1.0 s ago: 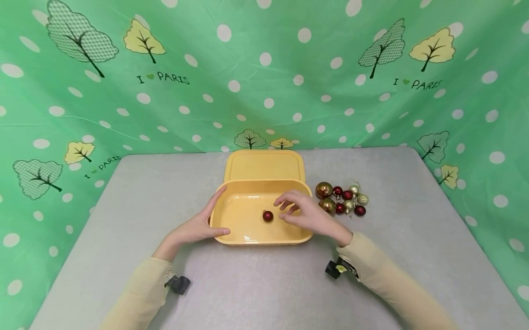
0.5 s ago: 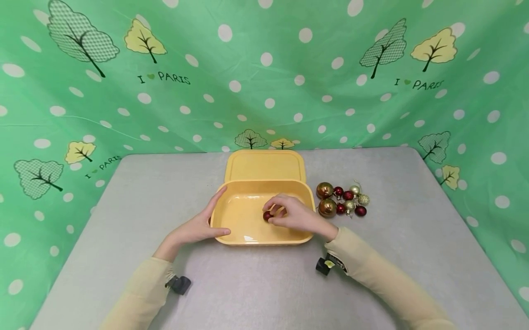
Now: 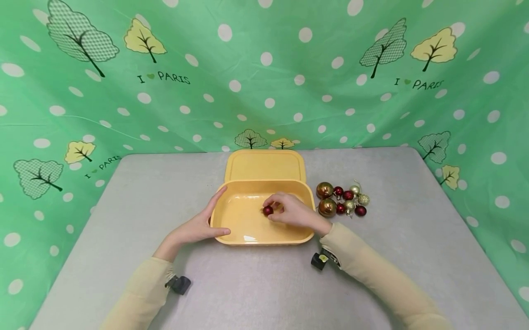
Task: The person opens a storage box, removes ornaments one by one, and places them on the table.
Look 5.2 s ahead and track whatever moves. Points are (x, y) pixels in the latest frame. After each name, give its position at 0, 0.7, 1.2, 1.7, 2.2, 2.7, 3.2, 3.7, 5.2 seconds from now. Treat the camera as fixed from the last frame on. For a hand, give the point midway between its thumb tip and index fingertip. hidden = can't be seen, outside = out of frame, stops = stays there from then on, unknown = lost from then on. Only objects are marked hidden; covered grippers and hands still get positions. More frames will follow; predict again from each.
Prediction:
small red ball ornament: (268, 211) (267, 213) (266, 209) (270, 203) (283, 201) (305, 197) (327, 198) (359, 200) (368, 205)
right hand: (263, 214) (263, 217) (261, 212) (264, 207) (276, 204) (298, 200) (324, 196) (358, 200) (370, 204)

